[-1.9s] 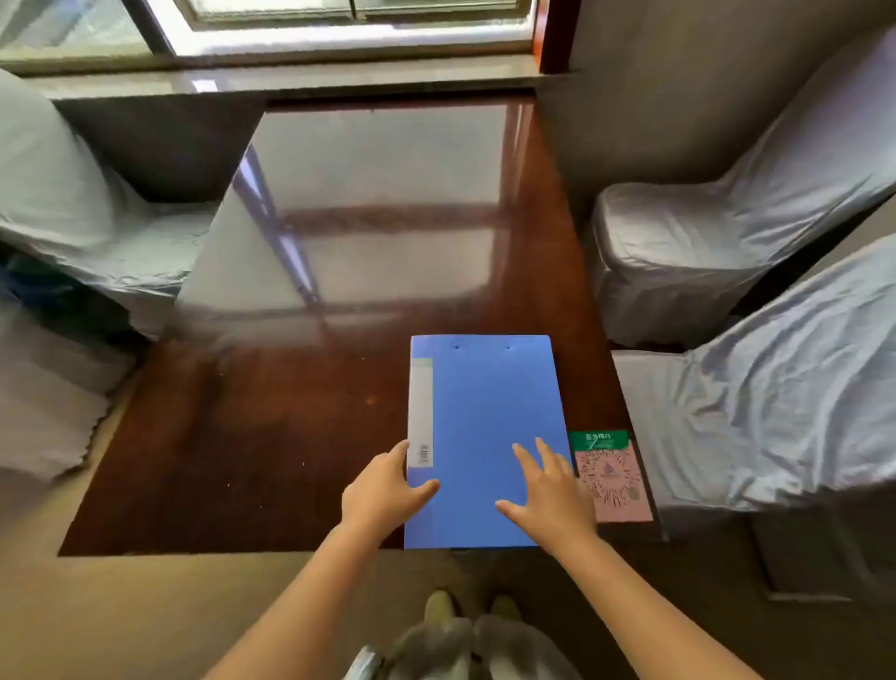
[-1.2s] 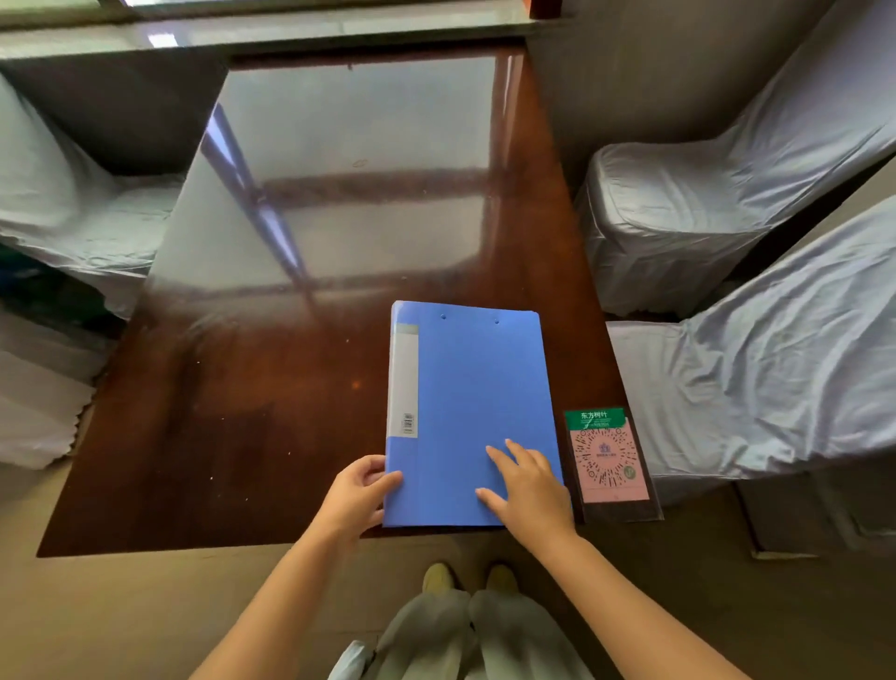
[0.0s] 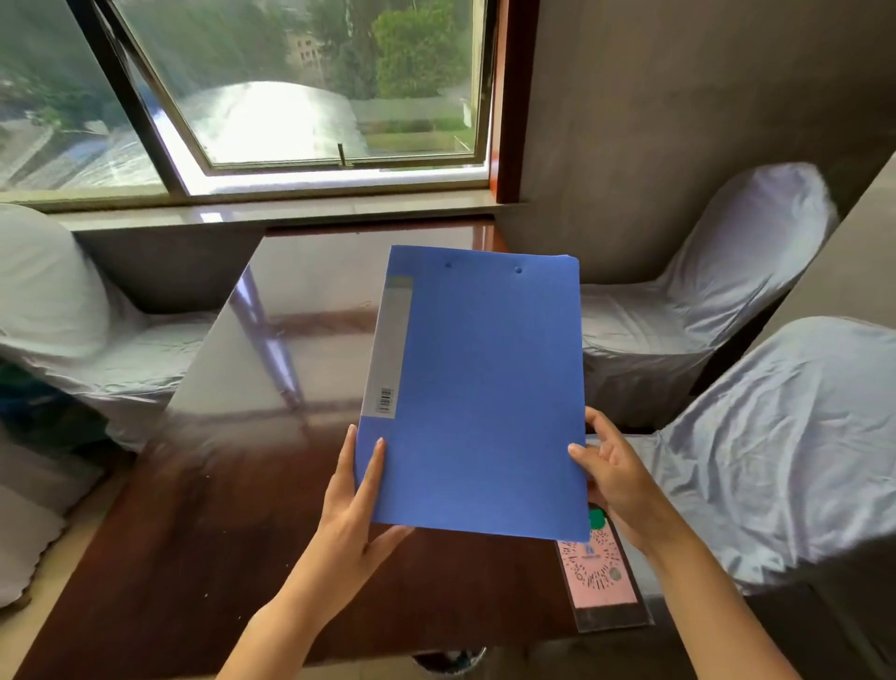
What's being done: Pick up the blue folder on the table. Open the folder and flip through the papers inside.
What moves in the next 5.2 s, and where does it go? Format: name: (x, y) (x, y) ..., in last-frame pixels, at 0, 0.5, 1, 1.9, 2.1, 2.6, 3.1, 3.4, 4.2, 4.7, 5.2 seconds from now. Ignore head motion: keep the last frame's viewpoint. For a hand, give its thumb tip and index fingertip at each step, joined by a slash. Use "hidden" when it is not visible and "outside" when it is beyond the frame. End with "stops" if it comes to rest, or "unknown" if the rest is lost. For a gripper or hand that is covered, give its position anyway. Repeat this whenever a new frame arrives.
blue folder: (477, 388) (417, 385) (390, 381) (409, 389) (415, 383) (407, 377) (391, 366) (383, 368) (403, 360) (396, 360) (393, 362)
orange-bordered menu sheet: hidden (488, 392) (503, 384) (497, 375) (435, 368) (351, 362) (333, 358) (330, 356) hidden hidden hidden
orange-bordered menu sheet: hidden hidden hidden (581, 369) (561, 394) (526, 378) (518, 363) (513, 366) (352, 335) (342, 354) (338, 353)
left hand: (407, 524)/(383, 436) (317, 456)/(347, 431) (357, 498)/(360, 463) (396, 515)/(392, 479) (414, 519)/(417, 489) (396, 512)/(386, 463) (379, 497)/(374, 457) (378, 504)/(372, 464) (391, 503)/(401, 471) (386, 498)/(384, 456) (382, 494)/(377, 448)
right hand: (563, 442)/(554, 409) (563, 449)/(575, 389) (583, 465)/(598, 383) (497, 430)/(539, 364) (414, 441)/(421, 382) (557, 443)/(573, 367) (609, 447)/(604, 435) (607, 413)/(605, 399) (380, 489)/(373, 432) (586, 437)/(596, 363) (615, 433)/(614, 431)

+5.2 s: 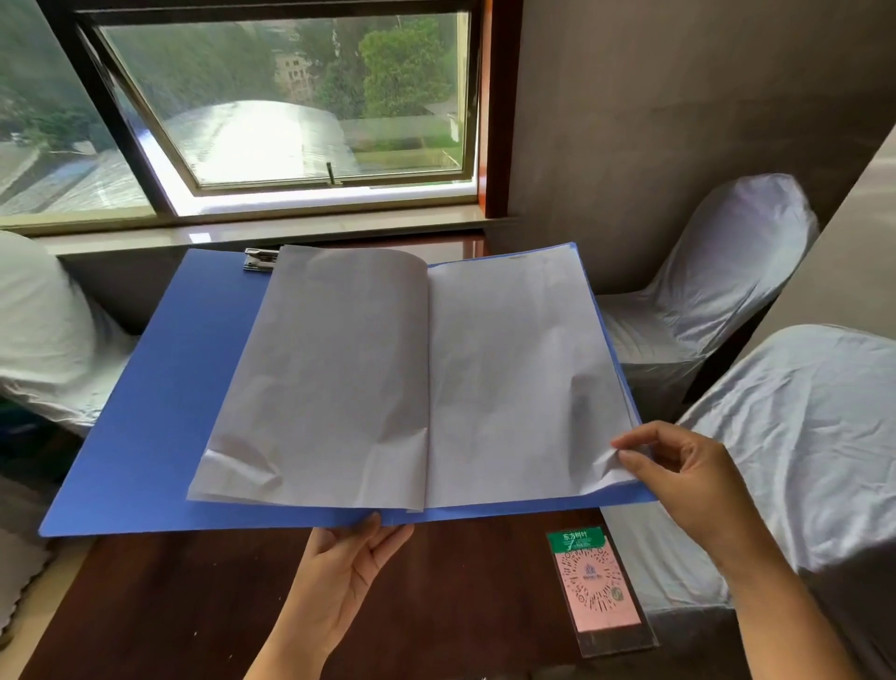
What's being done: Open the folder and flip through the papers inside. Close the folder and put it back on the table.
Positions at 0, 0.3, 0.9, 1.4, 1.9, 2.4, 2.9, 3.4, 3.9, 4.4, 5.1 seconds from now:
blue folder: (385, 386) (377, 390) (391, 394) (392, 396) (376, 396) (352, 395) (345, 377) (343, 403) (433, 392) (443, 405) (456, 530)
orange-bordered menu sheet: (329, 379) (320, 381) (274, 392) hidden hidden hidden hidden hidden hidden hidden hidden
menu sheet with drink pictures: (521, 379) (509, 376) (379, 345) (338, 383) (320, 391) (290, 392) (273, 354) (274, 384) hidden hidden hidden
left hand: (377, 524)/(371, 476) (371, 528)/(364, 478) (384, 529)/(384, 489) (385, 540)/(383, 494) (370, 538)/(364, 489) (342, 542)/(332, 490) (316, 533)/(338, 491) (308, 496)/(332, 478) (324, 494)/(349, 478) (322, 491)/(343, 477) (385, 611)/(385, 602)
right hand: (612, 453)/(611, 453) (593, 432)/(591, 420) (371, 513)/(383, 416) (400, 542)/(379, 497) (599, 451)/(617, 395) (581, 454)/(584, 404) (564, 458)/(570, 410) (561, 468)/(556, 414) (563, 445)/(549, 399) (553, 460)/(550, 431) (545, 567)/(542, 553)

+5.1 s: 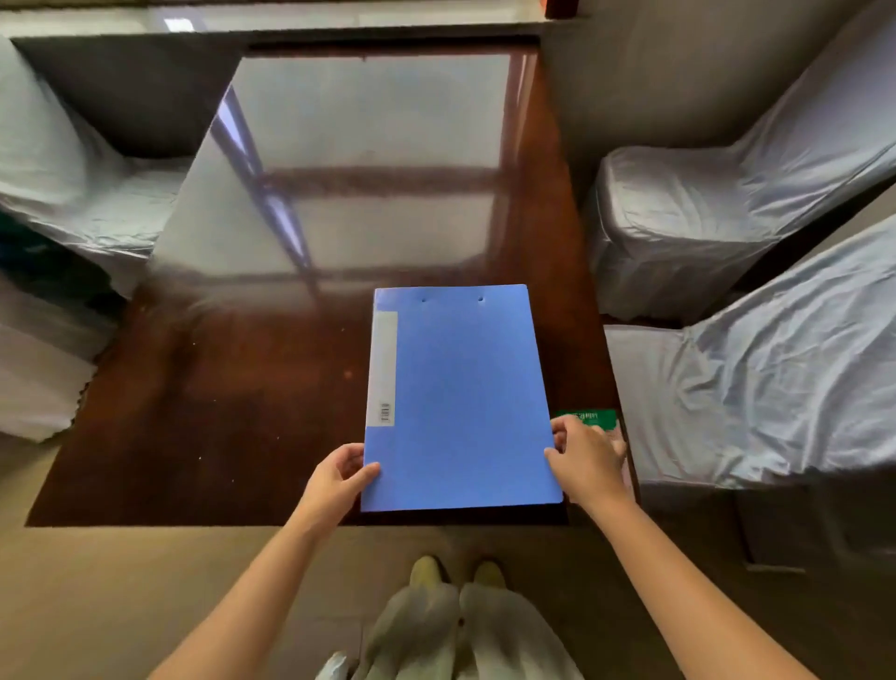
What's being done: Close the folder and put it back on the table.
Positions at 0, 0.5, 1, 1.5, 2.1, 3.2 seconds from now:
left hand: (378, 462)/(379, 454) (391, 487)/(372, 441) (402, 544)/(411, 488) (404, 543)/(415, 492) (411, 543)/(421, 492) (409, 542)/(422, 496)
right hand: (547, 443)/(547, 429) (527, 486)/(536, 441) (524, 545)/(517, 491) (529, 537)/(525, 492) (538, 534)/(530, 490) (538, 533)/(531, 492)

